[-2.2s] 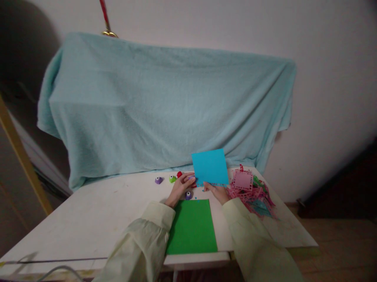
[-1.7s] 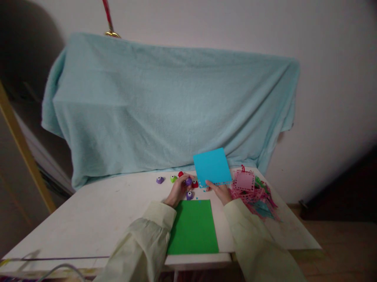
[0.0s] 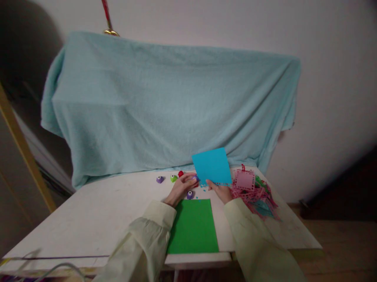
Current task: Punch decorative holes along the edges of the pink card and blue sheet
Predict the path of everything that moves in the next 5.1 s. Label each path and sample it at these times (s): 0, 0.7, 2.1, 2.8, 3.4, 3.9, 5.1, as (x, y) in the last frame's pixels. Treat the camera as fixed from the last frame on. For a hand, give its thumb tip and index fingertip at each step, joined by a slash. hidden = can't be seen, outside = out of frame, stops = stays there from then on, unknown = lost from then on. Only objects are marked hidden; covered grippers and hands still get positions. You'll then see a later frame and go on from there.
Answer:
left hand: (196, 180)/(196, 175) (197, 181)/(197, 176) (198, 183)/(199, 179) (199, 183)/(199, 182) stops
right hand: (210, 180)/(212, 188) (208, 182)/(210, 187) (203, 186)/(202, 180) (202, 186)/(201, 180) (202, 188)/(200, 182) (202, 188)/(200, 185) (202, 186)/(202, 186)

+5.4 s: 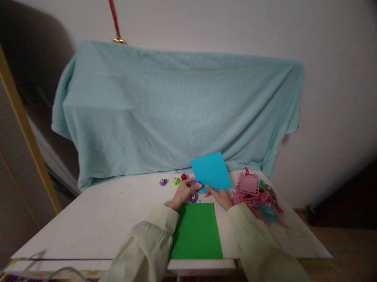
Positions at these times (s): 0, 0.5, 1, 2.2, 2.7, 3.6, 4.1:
blue paper sheet: (211, 172) (215, 171) (217, 169) (218, 168) (219, 168) (219, 168) (216, 169)
purple craft punch: (197, 185) (192, 178) hidden (187, 187) hidden hidden hidden
purple craft punch: (194, 197) (194, 197) (194, 197) (194, 197) (193, 197) (192, 181) (192, 178)
left hand: (202, 186)/(201, 183) (193, 177)/(195, 174) (187, 175)/(189, 179) (192, 189)/(195, 183) (198, 208)/(196, 195) (194, 177)/(194, 178) (195, 180)/(196, 177)
right hand: (209, 186)/(208, 193) (212, 182)/(211, 188) (214, 182)/(214, 186) (215, 182)/(214, 184) (216, 181)/(215, 180) (215, 181)/(215, 177) (213, 182)/(212, 184)

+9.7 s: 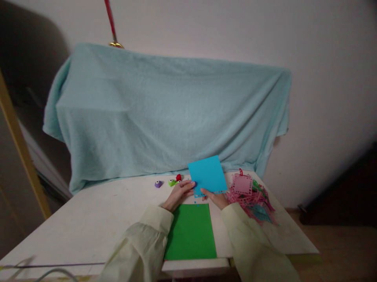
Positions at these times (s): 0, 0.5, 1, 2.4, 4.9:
purple craft punch: (193, 184) (193, 184) (194, 184) (194, 184) (171, 194)
left hand: (194, 184)/(196, 182) (194, 184)/(195, 182) (195, 184)/(196, 183) (195, 185)/(196, 182) (173, 193)/(171, 189)
right hand: (200, 188)/(201, 194) (200, 188)/(201, 195) (200, 187)/(200, 192) (203, 189)/(202, 187) (209, 185)/(208, 183)

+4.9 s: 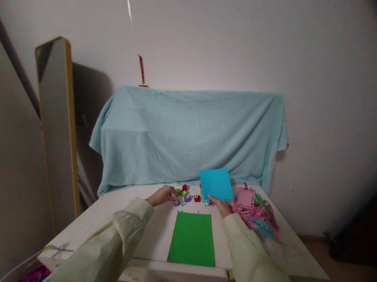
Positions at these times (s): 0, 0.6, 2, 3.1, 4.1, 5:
blue paper sheet: (216, 185) (216, 185) (212, 185) (212, 184) (206, 187) (206, 187)
left hand: (178, 200)/(177, 197) (167, 191)/(166, 188) (190, 203)/(190, 195) (192, 196)/(193, 187) (194, 200)/(194, 193) (194, 195)/(195, 195)
right hand: (211, 195)/(210, 194) (211, 195)/(210, 194) (207, 196)/(207, 196) (207, 196)/(208, 200) (206, 198)/(211, 208) (202, 200)/(203, 201)

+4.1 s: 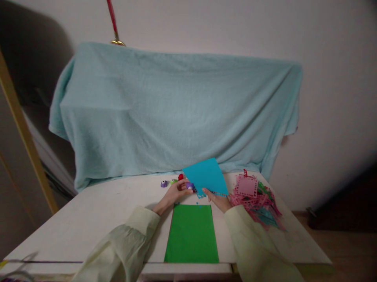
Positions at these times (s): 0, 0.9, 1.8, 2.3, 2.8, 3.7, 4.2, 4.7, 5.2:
blue paper sheet: (206, 177) (205, 177) (205, 179) (205, 179) (205, 180) (206, 177) (212, 175) (214, 174) (218, 174)
purple craft punch: (190, 186) (191, 187) (191, 188) (191, 189) (191, 189) (188, 184) (181, 180) (181, 183) (181, 186)
left hand: (192, 192)/(191, 184) (192, 187)/(194, 186) (193, 189)/(194, 188) (193, 190)/(194, 189) (194, 191)/(194, 189) (192, 186)/(192, 182) (177, 176)/(185, 182) unknown
right hand: (206, 189)/(212, 199) (202, 192)/(203, 192) (201, 194)/(202, 191) (201, 194)/(202, 193) (202, 195)/(203, 196) (203, 190)/(205, 198) (208, 185)/(209, 190) (211, 183)/(212, 190) (214, 181)/(215, 181)

